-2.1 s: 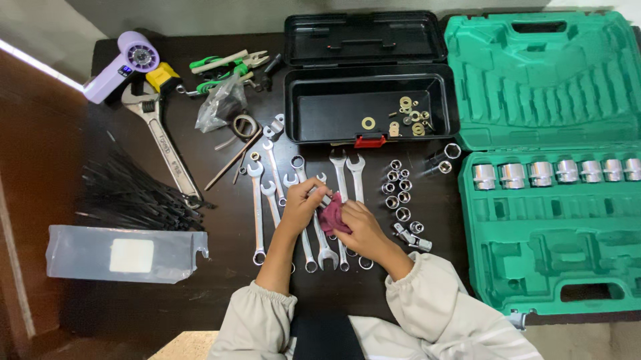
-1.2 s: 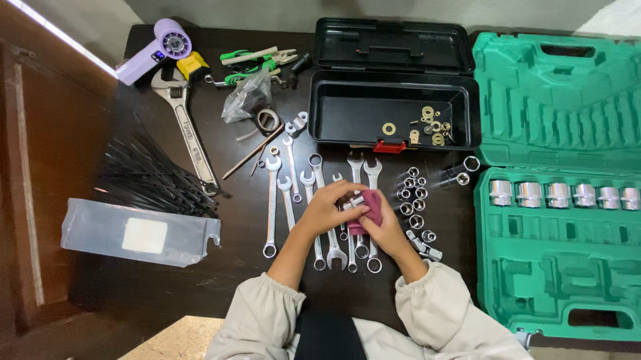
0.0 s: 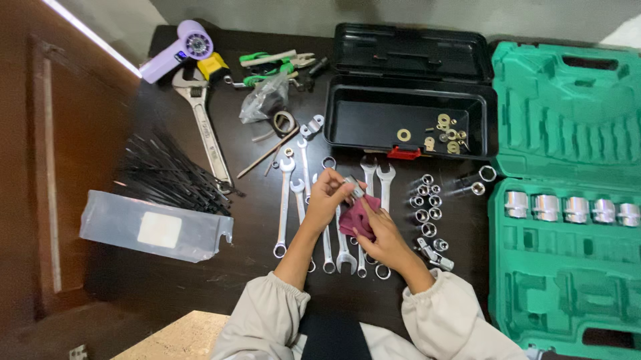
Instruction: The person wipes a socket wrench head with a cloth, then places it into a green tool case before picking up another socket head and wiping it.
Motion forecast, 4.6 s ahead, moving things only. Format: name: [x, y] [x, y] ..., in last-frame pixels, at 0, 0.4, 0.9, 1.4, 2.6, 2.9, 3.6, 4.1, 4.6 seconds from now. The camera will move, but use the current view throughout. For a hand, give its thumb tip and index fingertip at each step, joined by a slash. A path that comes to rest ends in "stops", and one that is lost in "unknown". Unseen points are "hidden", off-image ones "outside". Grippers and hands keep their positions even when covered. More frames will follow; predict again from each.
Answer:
maroon cloth: [359, 217] [359, 217] [384, 202] [363, 208] [366, 207] [376, 202] [363, 210] [365, 208] [372, 206]
left hand: [350, 184]/[342, 183] [353, 188]/[342, 184] [359, 193]/[344, 184] [357, 194]/[357, 178] [360, 195]/[353, 177] [358, 194]/[352, 181] [351, 194]/[350, 180] [350, 188]/[348, 172] [351, 186]/[354, 176]
right hand: [355, 233]/[362, 197] [362, 234]/[363, 198] [387, 211]/[393, 182] [359, 224]/[362, 206] [363, 220]/[374, 184] [380, 215]/[398, 191] [368, 223]/[367, 196] [367, 219]/[372, 189] [382, 211]/[379, 190]

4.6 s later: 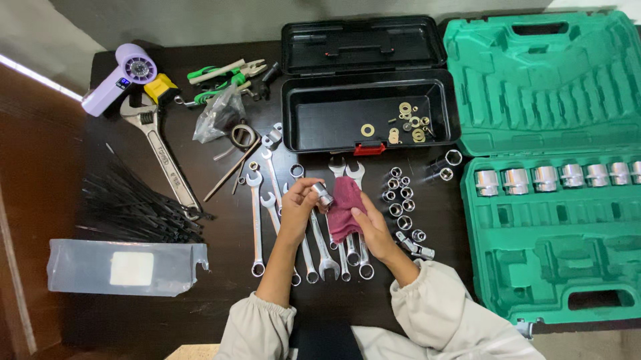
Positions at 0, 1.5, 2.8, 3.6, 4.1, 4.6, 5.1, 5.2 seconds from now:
maroon cloth: [344, 208] [349, 211] [348, 211] [352, 215] [348, 216] [355, 215] [347, 215] [347, 214]
chrome socket: [322, 194] [332, 205] [335, 204] [338, 197] [332, 192] [344, 203] [338, 194] [337, 193]
left hand: [318, 193]/[321, 181] [339, 218]/[331, 199] [339, 212]/[331, 201] [341, 214]/[338, 191] [335, 208]/[327, 197] [343, 216]/[337, 209] [332, 204]/[331, 194] [330, 201]/[330, 190]
right hand: [354, 211]/[349, 190] [345, 224]/[344, 209] [346, 222]/[345, 201] [352, 206]/[350, 196] [347, 212]/[345, 199] [368, 200]/[349, 187] [347, 213]/[345, 189] [345, 211]/[345, 188]

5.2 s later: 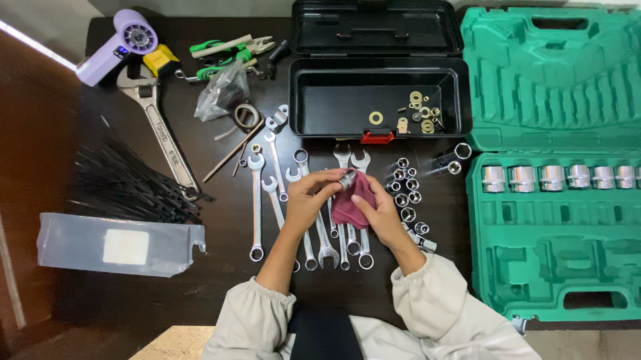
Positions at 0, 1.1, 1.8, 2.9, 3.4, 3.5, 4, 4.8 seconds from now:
maroon cloth: [353, 201] [351, 206] [370, 181] [376, 180] stops
chrome socket: [347, 180] [344, 186] [358, 198] [369, 202] [374, 218] [395, 234] [508, 262] [559, 257]
left hand: [339, 187]/[339, 177] [337, 186]/[335, 186] [356, 210]/[355, 189] [362, 215]/[364, 183] [369, 230]/[368, 201] [387, 249]/[383, 215] [490, 277]/[506, 245] [541, 268]/[563, 242]
right hand: [354, 199]/[354, 175] [353, 204]/[355, 185] [347, 216]/[369, 182] [363, 209]/[374, 187] [377, 227]/[388, 206] [397, 244]/[409, 223] [496, 271]/[514, 255] [549, 270]/[561, 255]

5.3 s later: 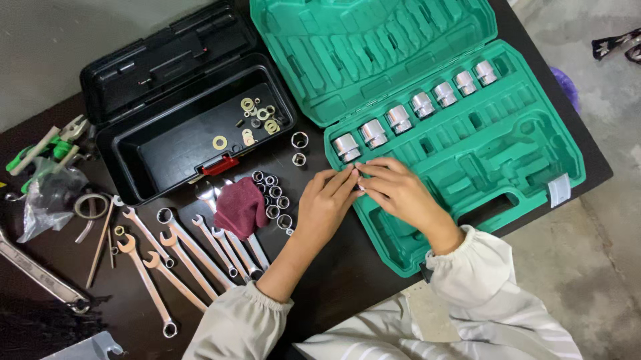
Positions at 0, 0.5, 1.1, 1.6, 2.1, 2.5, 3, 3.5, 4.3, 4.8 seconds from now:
maroon cloth: [240, 206] [240, 206] [251, 198] [240, 189] [298, 171] [333, 145] [319, 156] [306, 185] [252, 224] [242, 225]
chrome socket: [359, 182] [352, 179] [344, 187] stops
chrome socket: [284, 221] [284, 221] [284, 221] [284, 221] [284, 221] [284, 221] [260, 221] [251, 226] [219, 228] [208, 227]
left hand: [360, 194]/[355, 172] [353, 195]/[351, 170] [241, 228]/[235, 206] [202, 226]/[185, 216] [251, 235]/[240, 226] [272, 234]/[271, 228] [248, 235]/[243, 229] [229, 236]/[233, 233] [191, 229]/[201, 230] [185, 229]/[184, 232]
right hand: [364, 191]/[361, 182] [361, 190]/[357, 176] [326, 223]/[320, 219] [261, 196]/[255, 198] [278, 183]/[269, 171] [317, 153]/[318, 144] [297, 167]/[294, 155] [276, 199]/[277, 183] [231, 245]/[215, 226] [218, 252]/[203, 229]

